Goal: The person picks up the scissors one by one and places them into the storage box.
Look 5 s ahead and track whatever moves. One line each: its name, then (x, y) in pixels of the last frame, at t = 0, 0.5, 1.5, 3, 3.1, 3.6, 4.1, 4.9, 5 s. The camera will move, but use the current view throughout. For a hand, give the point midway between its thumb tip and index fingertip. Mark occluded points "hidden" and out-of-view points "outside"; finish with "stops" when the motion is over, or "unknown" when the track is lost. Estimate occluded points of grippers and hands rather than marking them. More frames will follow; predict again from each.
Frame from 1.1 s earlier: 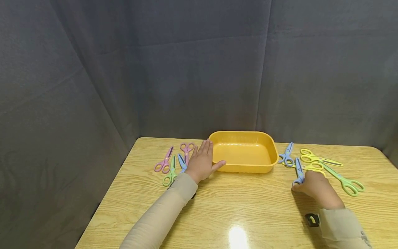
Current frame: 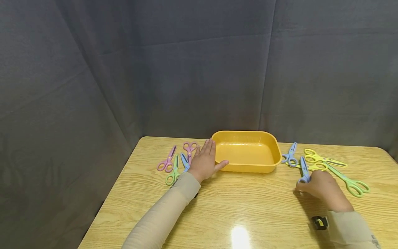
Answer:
blue scissors: (305, 172) (306, 166) (289, 151) (251, 148) (251, 148) (247, 151) stops
right hand: (300, 184) (300, 177) (281, 162) (249, 156) (248, 156) (245, 160) stops

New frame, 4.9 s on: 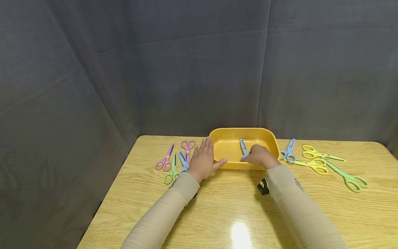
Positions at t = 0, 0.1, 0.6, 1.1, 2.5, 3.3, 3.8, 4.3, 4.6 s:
right hand: (243, 158) (243, 159) (243, 158) (244, 157) (253, 148) (273, 145) (284, 148) (281, 154) (278, 154)

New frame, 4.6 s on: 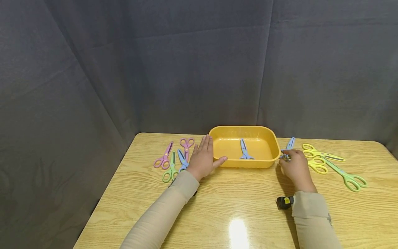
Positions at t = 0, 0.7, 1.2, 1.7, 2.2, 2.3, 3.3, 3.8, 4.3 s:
right hand: (278, 153) (276, 159) (275, 161) (276, 162) (275, 161) (275, 161) (278, 159) (281, 155) (281, 151)

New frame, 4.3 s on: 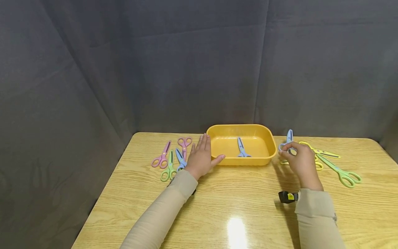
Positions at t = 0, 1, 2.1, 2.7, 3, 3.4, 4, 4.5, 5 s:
blue scissors: (289, 142) (268, 139) (260, 150) (255, 149) (255, 149) (254, 149) (252, 149) stops
right hand: (277, 149) (260, 149) (251, 153) (249, 152) (248, 153) (247, 153) (247, 156) (247, 156) (246, 151)

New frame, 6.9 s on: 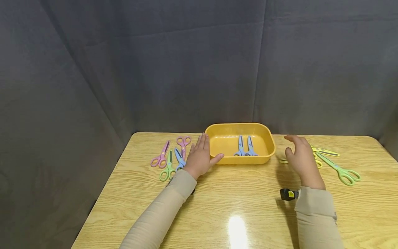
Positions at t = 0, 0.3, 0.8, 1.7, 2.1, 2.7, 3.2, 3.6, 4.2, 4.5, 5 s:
yellow scissors: (302, 160) (302, 160) (302, 160) (302, 161) (300, 164) (296, 163) (295, 165) (295, 166) (293, 167) (294, 165) (295, 157)
right hand: (283, 141) (287, 144) (293, 149) (296, 160) (294, 161) (290, 161) (288, 164) (288, 166) (288, 164) (289, 163) (292, 157)

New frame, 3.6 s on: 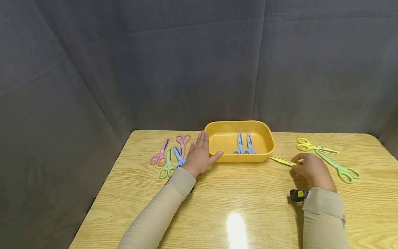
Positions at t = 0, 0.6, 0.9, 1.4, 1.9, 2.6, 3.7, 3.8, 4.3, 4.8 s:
yellow scissors: (294, 164) (293, 165) (293, 163) (295, 156) (294, 149) (282, 142) (255, 136) (254, 136) (248, 137) (247, 140)
right hand: (288, 164) (288, 163) (288, 161) (291, 155) (289, 148) (278, 140) (254, 137) (253, 137) (249, 138) (247, 140)

